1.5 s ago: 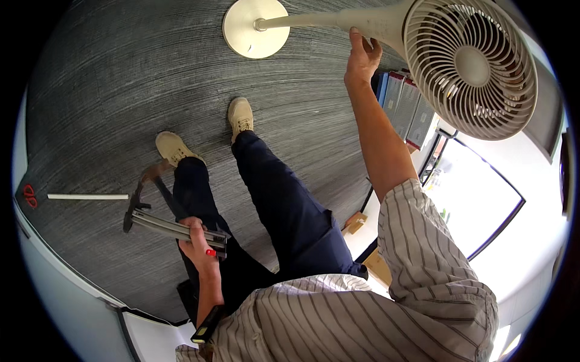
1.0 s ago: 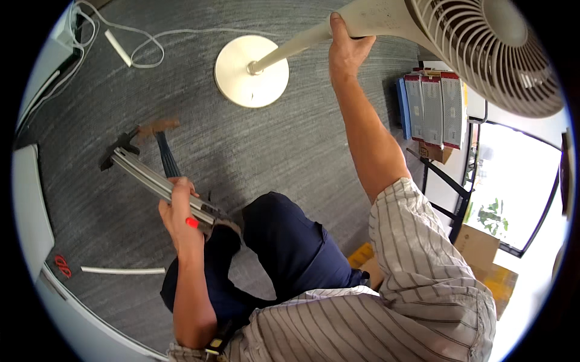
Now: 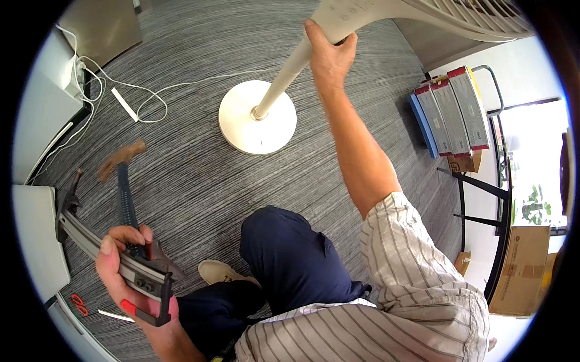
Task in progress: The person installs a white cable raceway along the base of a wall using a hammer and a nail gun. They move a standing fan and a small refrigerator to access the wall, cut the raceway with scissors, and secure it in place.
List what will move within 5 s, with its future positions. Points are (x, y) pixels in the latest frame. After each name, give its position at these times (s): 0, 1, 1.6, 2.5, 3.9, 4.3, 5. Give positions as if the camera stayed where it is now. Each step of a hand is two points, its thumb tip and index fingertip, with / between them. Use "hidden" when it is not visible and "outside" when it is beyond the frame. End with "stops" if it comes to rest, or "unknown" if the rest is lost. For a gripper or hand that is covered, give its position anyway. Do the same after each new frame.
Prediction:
white standing fan: (326, 23) (330, 22) (330, 23) (333, 24) (347, 2) (346, 11) (346, 11)
metal manual nail gun: (111, 255) (110, 247) (112, 245) (114, 245) (102, 222) (118, 184) (153, 344)
claw hammer with dark handle: (125, 190) (118, 191) (123, 190) (127, 190) (105, 186) (111, 163) (243, 210)
left hand: (97, 241)/(127, 236) (98, 232)/(123, 226) (104, 227)/(130, 228) (104, 225)/(133, 230) (105, 196)/(129, 201) (131, 182)/(158, 182) (152, 338)/(160, 338)
right hand: (309, 25)/(335, 26) (327, 2)/(365, 15) (328, 22)/(358, 14) (333, 29)/(363, 17) (262, 111)/(272, 110) (130, 156)/(139, 181) (263, 225)/(277, 204)

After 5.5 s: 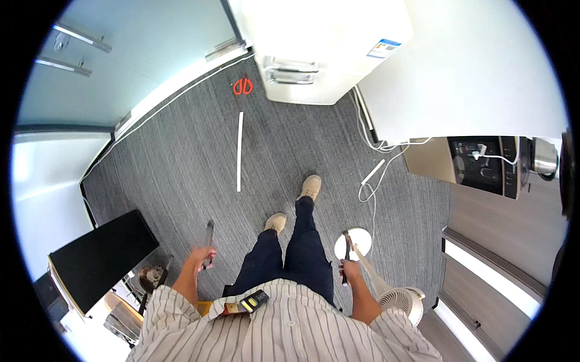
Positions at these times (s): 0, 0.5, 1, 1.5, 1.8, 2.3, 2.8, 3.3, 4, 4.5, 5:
metal manual nail gun: (208, 244) (196, 190) (206, 42) (190, 12) (177, 5) (197, 216) (262, 283) (256, 302) (311, 309) (331, 319) (347, 341)
claw hammer with dark handle: (347, 253) (417, 133) (441, 52) outside outside (210, 136) (239, 243) (258, 290) hidden hidden hidden
glass vase with orange wheat stalks: hidden outside outside outside outside outside outside (89, 83) (135, 339) outside outside
left hand: (214, 249)/(213, 253) (197, 185)/(207, 184) (205, 35)/(223, 30) (196, 6)/(219, 3) (180, 0)/outside (186, 214)/(193, 210) (252, 273)/(257, 269) (246, 296)/(248, 292) (301, 307)/(303, 300) (324, 318)/(326, 311) (338, 342)/(339, 337)
right hand: (341, 261)/(341, 263) (407, 138)/(405, 148) (426, 44)/(424, 49) outside/(402, 9) (223, 5)/outside outside outside (86, 92)/(90, 69) (138, 329)/(132, 324) outside outside

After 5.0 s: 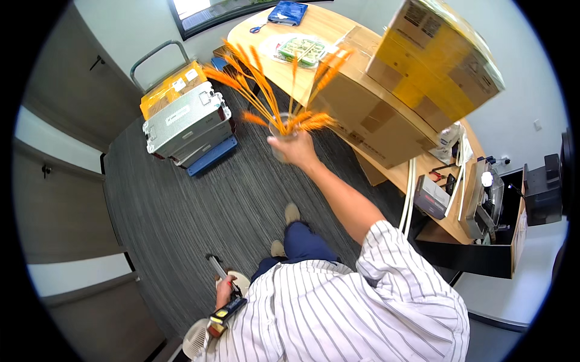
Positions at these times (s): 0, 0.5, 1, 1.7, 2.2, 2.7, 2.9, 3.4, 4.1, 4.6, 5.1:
metal manual nail gun: (223, 274) (205, 272) (179, 220) (266, 224) (362, 220) (412, 339) (395, 359) outside outside outside outside
claw hammer with dark handle: hidden hidden hidden hidden hidden (402, 339) (390, 358) outside outside stops
glass vase with orange wheat stalks: (285, 132) (300, 63) (310, 60) (308, 41) hidden hidden hidden hidden hidden hidden hidden
left hand: (235, 278)/(236, 279) (221, 260)/(226, 262) (188, 224)/(194, 227) (232, 155)/(230, 161) (349, 237)/(345, 233) (412, 340)/(406, 342) (399, 359)/(392, 360) outside outside outside outside
right hand: (276, 140)/(282, 129) (291, 69)/(299, 70) (301, 72)/(314, 73) (301, 287)/(301, 290) (300, 324)/(296, 323) (280, 351)/(275, 349) outside/(255, 360) outside outside outside outside

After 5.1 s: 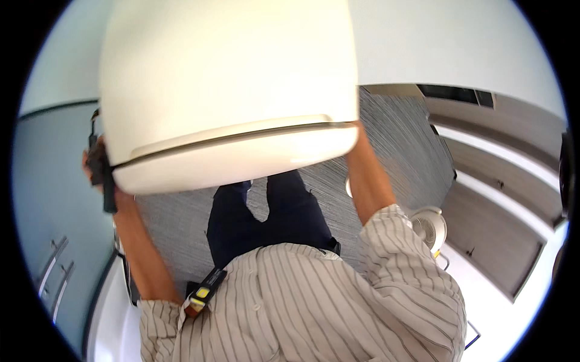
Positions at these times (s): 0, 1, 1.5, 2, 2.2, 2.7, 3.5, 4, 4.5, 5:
metal manual nail gun: (95, 156) (114, 246) (121, 238) (115, 226) (113, 225) (130, 263) (197, 262) (214, 243) (237, 218) (185, 210)
claw hammer with dark handle: (107, 179) (129, 263) (137, 252) (127, 239) (123, 246) (140, 276) (202, 265) (234, 225) (245, 221) (200, 210)
small cream refrigerator: (231, 91) (170, 117) (192, 132) (230, 144) (218, 145) (193, 145) (298, 132) (339, 139) (325, 132) (252, 83)
left hand: (85, 156)/(100, 137) (104, 232)/(112, 208) (113, 234)/(119, 211) (104, 222)/(118, 207) (104, 224)/(115, 207) (122, 249)/(131, 229) (175, 254)/(183, 234) (221, 205)/(237, 195) (234, 202)/(250, 198) (191, 199)/(200, 197)
right hand: (351, 60)/(321, 55) (289, 44)/(266, 56) (299, 58)/(279, 59) (333, 161)/(316, 152) (327, 156)/(309, 152) (335, 134)/(305, 135) (379, 118)/(359, 111) (399, 191)/(385, 181) (389, 197)/(378, 188) (440, 259)/(442, 246)

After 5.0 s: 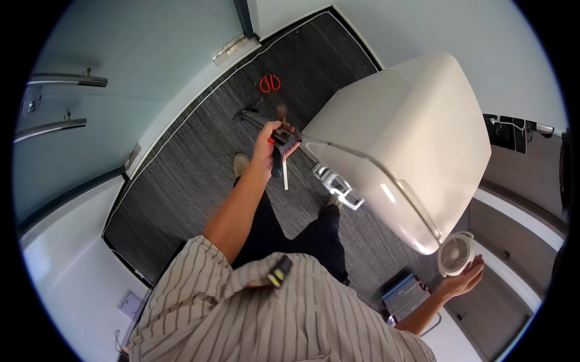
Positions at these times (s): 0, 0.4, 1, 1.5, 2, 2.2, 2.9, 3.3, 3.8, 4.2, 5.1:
metal manual nail gun: (268, 129) (222, 140) (266, 75) (279, 56) (298, 64) stops
claw hammer with dark handle: (280, 140) (208, 151) (273, 86) (310, 92) (325, 71) (325, 78) stops
white cable raceway strip: hidden hidden hidden hidden (296, 14) (296, 14) (309, 13) (308, 14) (310, 28) (314, 30) (294, 37)
left hand: (279, 124)/(288, 128) (230, 160)/(228, 163) (265, 94)/(259, 102) (279, 63)/(268, 66) (294, 70)/(290, 68) (283, 61)/(280, 60) (266, 42)/(259, 44) (265, 43)/(258, 43) (273, 48)/(266, 48) (290, 31)/(288, 34) (303, 29)/(305, 33)
right hand: (479, 265)/(479, 257) (256, 145)/(250, 154) (260, 93)/(249, 94) (304, 100)/(306, 104) (321, 85)/(330, 83) (319, 89)/(328, 91) (313, 88)/(325, 91) (312, 87)/(324, 91) (321, 88)/(327, 91) (290, 116)/(293, 116) (290, 110)/(291, 112)

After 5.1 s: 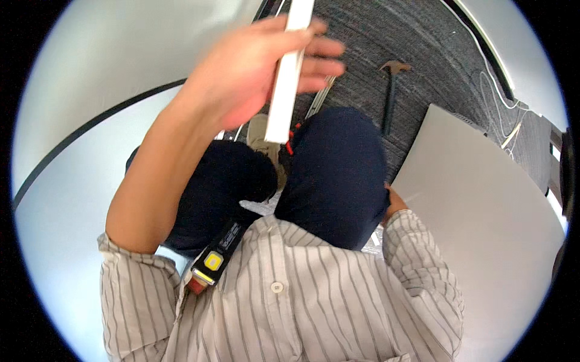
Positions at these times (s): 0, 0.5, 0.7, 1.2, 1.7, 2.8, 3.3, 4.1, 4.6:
white cable raceway strip: (292, 59) outside outside (481, 44) (389, 49) (325, 64) (354, 33) (362, 21) (358, 17)
red-handled scissors: (293, 138) (357, 110) (397, 94) (512, 61) (410, 61) (425, 100) (421, 109) (419, 97) (411, 95)
left hand: (314, 31)/(324, 32) (261, 61)/(267, 69) (252, 52)/(247, 67) (255, 78)/(245, 89) (374, 38)/(364, 51) (380, 44)/(386, 31) (371, 34)/(367, 27) (375, 30)/(380, 10) (369, 27)/(377, 8)
right hand: (352, 168)/(355, 165) (344, 180)/(346, 178) (348, 156)/(348, 153) (513, 41)/(503, 33) (408, 44)/(405, 35) (407, 93)/(410, 73) (410, 100)/(404, 93) (401, 85)/(410, 74) (393, 79)/(406, 71)

